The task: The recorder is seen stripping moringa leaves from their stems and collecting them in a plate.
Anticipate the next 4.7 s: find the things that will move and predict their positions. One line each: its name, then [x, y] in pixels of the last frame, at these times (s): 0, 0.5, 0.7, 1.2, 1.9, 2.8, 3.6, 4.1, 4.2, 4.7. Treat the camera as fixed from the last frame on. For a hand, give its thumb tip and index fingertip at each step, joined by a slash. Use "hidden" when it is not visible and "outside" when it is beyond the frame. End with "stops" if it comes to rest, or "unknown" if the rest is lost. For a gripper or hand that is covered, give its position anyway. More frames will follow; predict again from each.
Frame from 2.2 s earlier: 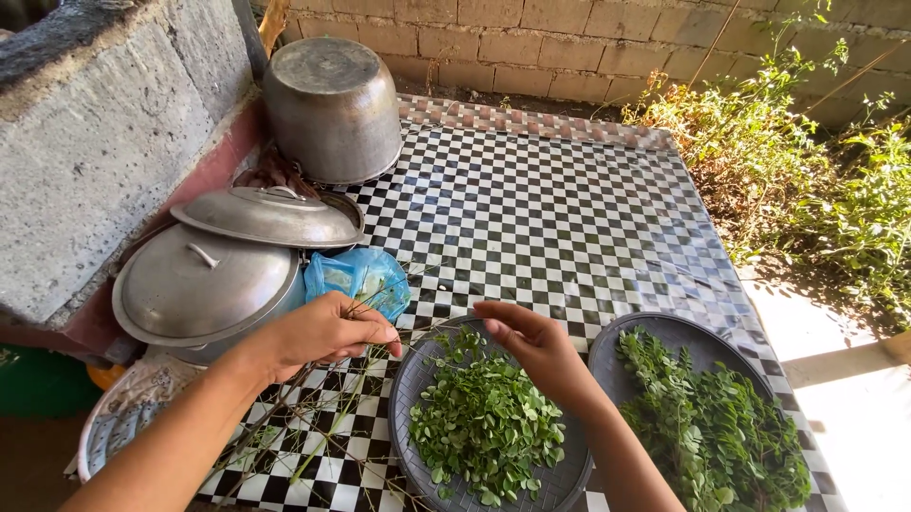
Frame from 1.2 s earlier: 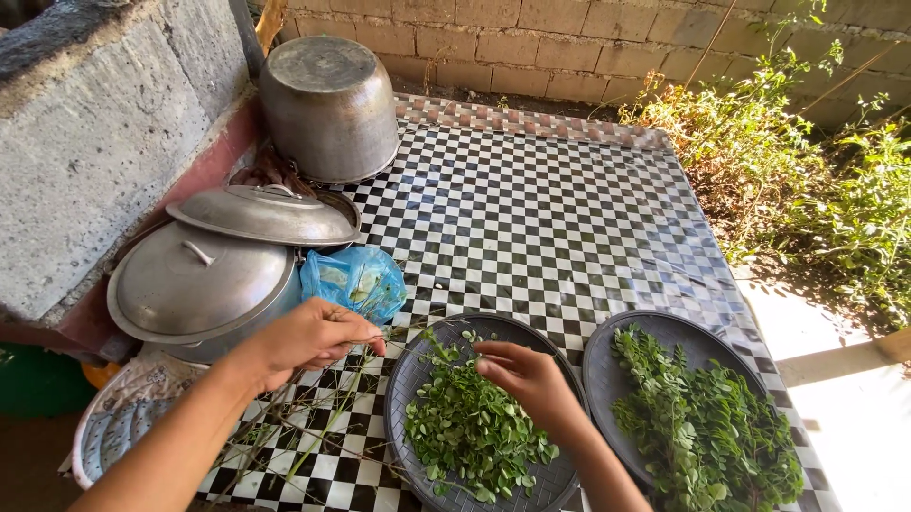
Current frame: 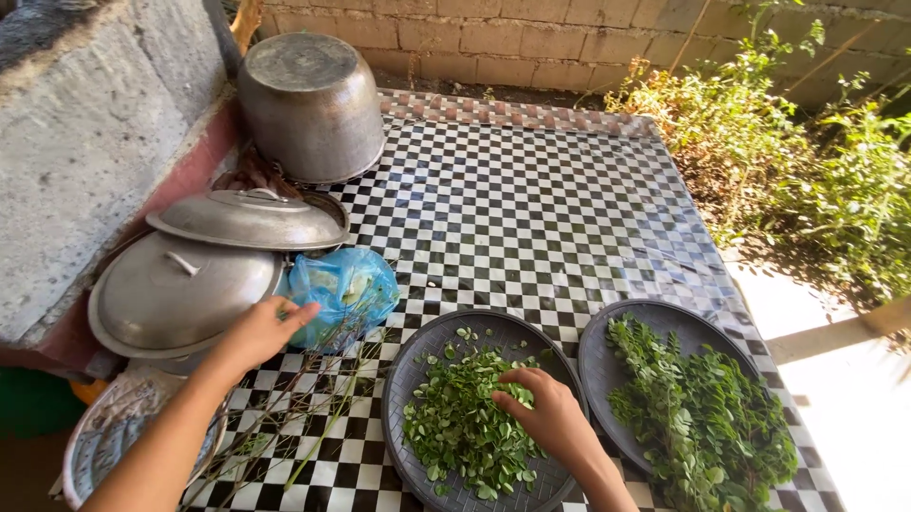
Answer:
small moringa sprig: hidden hidden hidden [706, 429] [723, 403] [625, 328] [474, 331] [487, 372] [492, 373] [510, 385]
left hand: [316, 311]/[295, 319] [337, 324]/[314, 269] [360, 340]/[358, 291] [505, 370]/[505, 360] [667, 434]/[659, 435] [615, 392]/[615, 394] [426, 363]/[428, 359] [404, 362]/[410, 367] [410, 370]/[414, 375] [431, 372]/[431, 381]
right hand: [494, 396]/[502, 382] [465, 438]/[470, 425] [485, 446]/[489, 436] [692, 489]/[701, 503] [724, 476]/[725, 470] [655, 391]/[616, 392] [495, 377]/[496, 376] [545, 334]/[537, 337] [554, 299]/[549, 294] [440, 375]/[441, 369]

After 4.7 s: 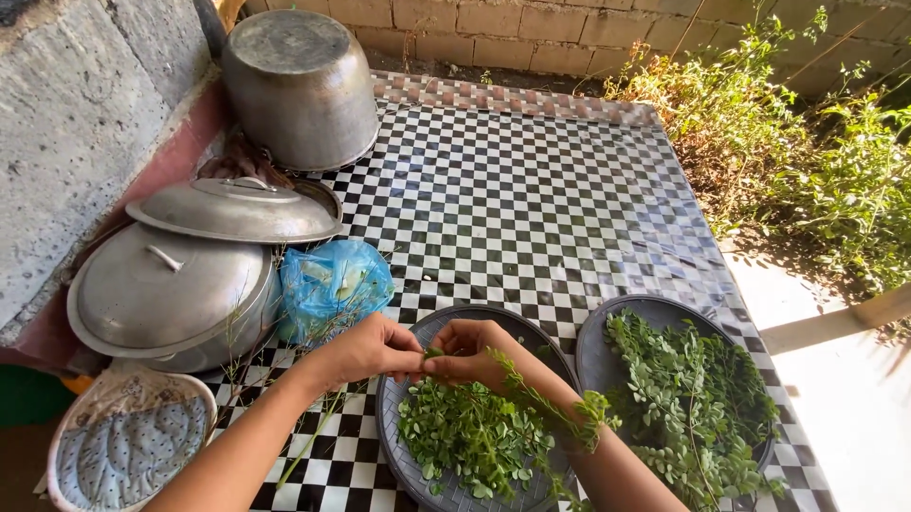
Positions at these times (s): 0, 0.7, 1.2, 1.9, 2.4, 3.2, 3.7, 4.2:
small moringa sprig: [501, 377] [512, 381] [449, 410] [453, 423] [457, 385] [465, 342] [447, 299] [443, 291]
left hand: [422, 363]/[422, 372] [435, 370]/[435, 377] [395, 373]/[396, 375] [435, 408]/[434, 405] [393, 384]/[395, 383] [426, 381]/[428, 373] [411, 357]/[412, 349] [405, 349]/[405, 344]
right hand: [431, 366]/[432, 361] [444, 368]/[447, 366] [481, 362]/[477, 352] [454, 400]/[452, 400] [497, 398]/[490, 379] [436, 391]/[437, 384] [446, 372]/[449, 351] [469, 372]/[472, 370]

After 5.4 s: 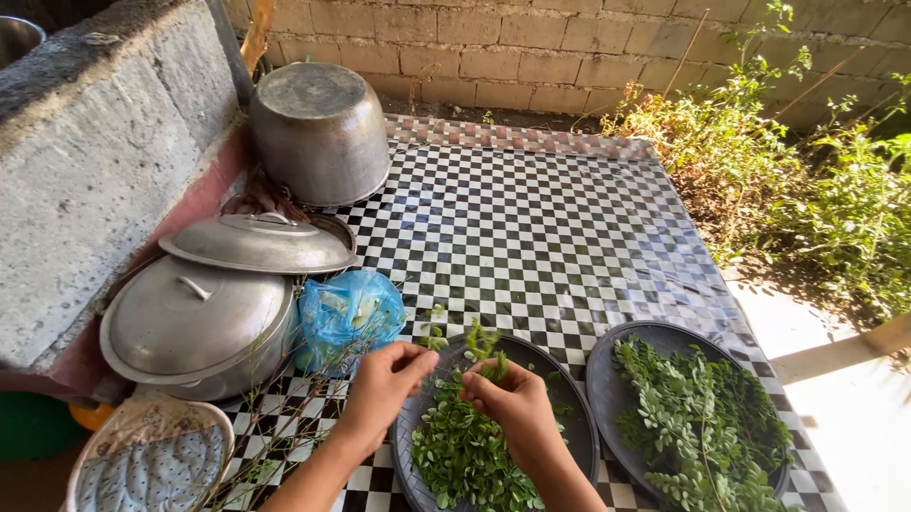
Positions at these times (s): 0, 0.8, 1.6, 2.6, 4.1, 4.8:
small moringa sprig: [448, 346] [455, 378] [429, 392] [436, 396] [326, 360] hidden
left hand: [432, 358]/[433, 366] [443, 384]/[442, 382] [405, 386]/[405, 387] [422, 394]/[419, 395] [302, 390]/[303, 374] [452, 368]/[456, 343]
right hand: [471, 378]/[468, 377] [453, 386]/[449, 362] [474, 392]/[466, 370] [465, 406]/[457, 377] [512, 405]/[519, 382] [665, 461]/[670, 450]

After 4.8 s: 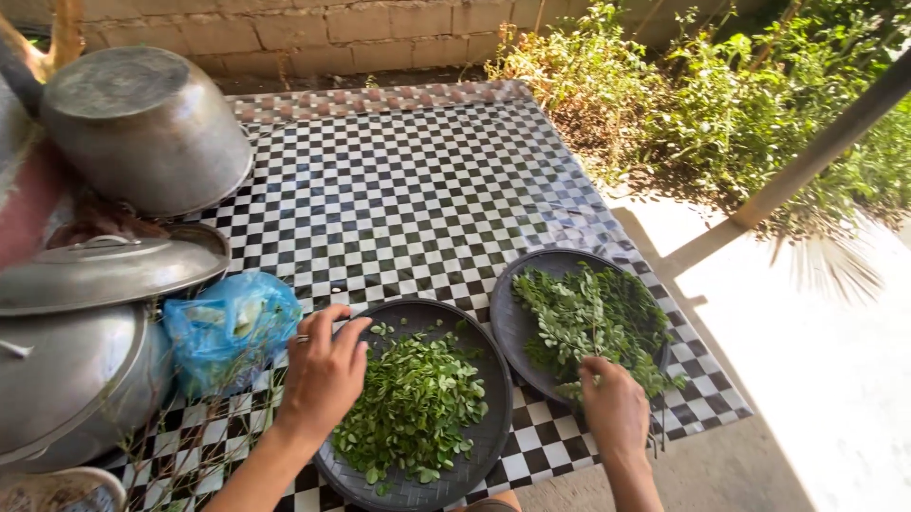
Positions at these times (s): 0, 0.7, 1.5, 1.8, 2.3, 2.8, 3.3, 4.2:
large moringa sprig: [591, 334] [595, 330] [364, 307] [330, 289] [390, 291] [377, 303] [410, 377] [388, 416]
left hand: [365, 349]/[363, 324] [434, 346]/[433, 334] [394, 355]/[397, 360] [384, 350]/[386, 351] [381, 349]/[388, 347] [322, 349]/[299, 321] [375, 378]/[354, 335] [324, 418]/[322, 415]
right hand: [581, 373]/[584, 363] [604, 359]/[608, 348] [440, 346]/[427, 341] [397, 343]/[395, 339] [406, 345]/[404, 341] [443, 333]/[450, 313] [388, 382]/[380, 354] [431, 345]/[431, 339]

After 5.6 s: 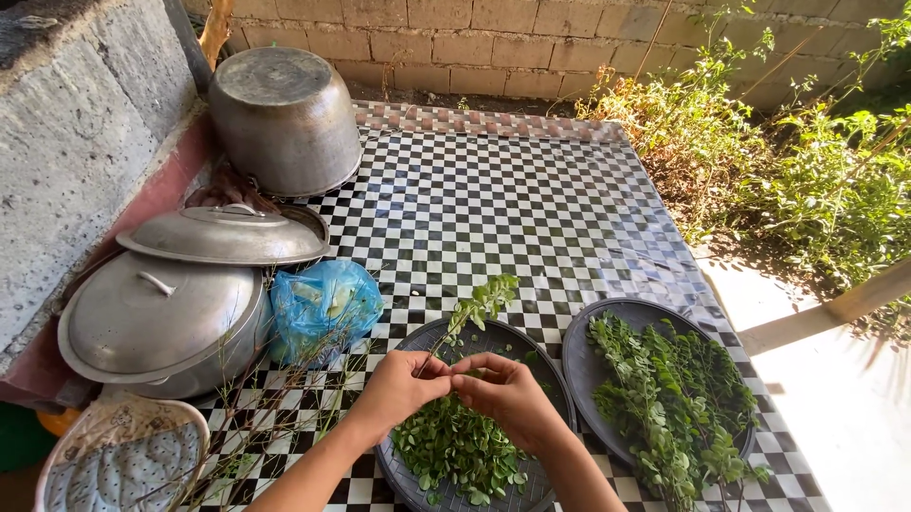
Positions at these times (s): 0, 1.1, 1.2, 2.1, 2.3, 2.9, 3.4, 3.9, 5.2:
large moringa sprig: [463, 330] [454, 303] [453, 289] [434, 317] [442, 318] [446, 312] [402, 299] [437, 359] [424, 410]
left hand: [450, 381]/[450, 383] [450, 357]/[453, 356] [429, 341]/[432, 340] [393, 381]/[389, 356] [418, 401]/[425, 371] [442, 375]/[447, 377] [382, 357]/[383, 360] [403, 377]/[402, 376] [365, 394]/[366, 389]
right hand: [463, 379]/[457, 367] [454, 379]/[455, 374] [459, 390]/[460, 384] [429, 357]/[426, 356] [452, 363]/[447, 365] [453, 377]/[449, 369] [501, 364]/[499, 361] [456, 337]/[475, 277] [435, 390]/[423, 366]

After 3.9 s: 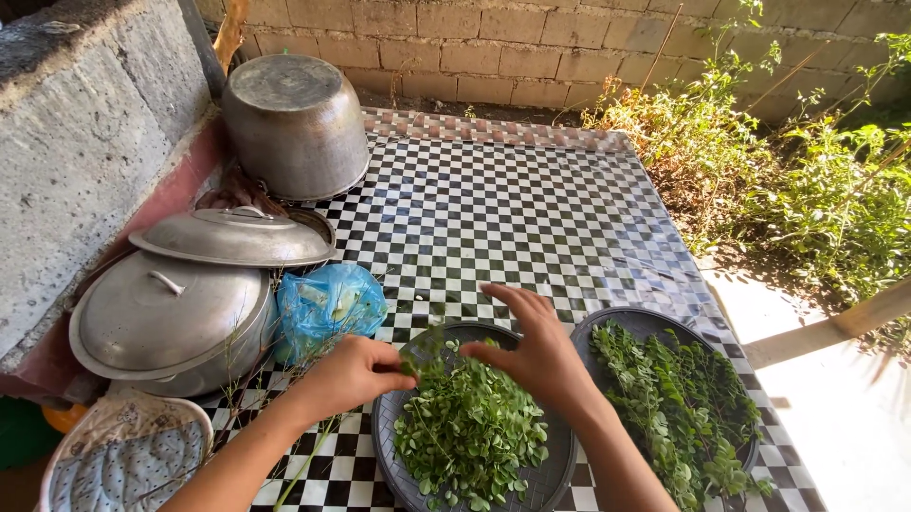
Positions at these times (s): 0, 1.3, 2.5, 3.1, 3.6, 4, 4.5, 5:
large moringa sprig: [444, 367] [430, 417] [400, 418] [458, 347] [402, 330] [449, 345] [416, 344] [424, 385]
left hand: [410, 384]/[409, 383] [373, 401]/[374, 395] [368, 393]/[365, 400] [419, 362]/[415, 369] [372, 358]/[373, 366] [417, 378]/[421, 380] [388, 360]/[391, 362] [420, 389]/[413, 387]
right hand: [464, 346]/[484, 287] [442, 398]/[431, 373] [489, 379]/[484, 368] [430, 369]/[429, 369] [478, 404]/[478, 393] [436, 359]/[433, 360] [471, 388]/[472, 385] [425, 386]/[420, 377]

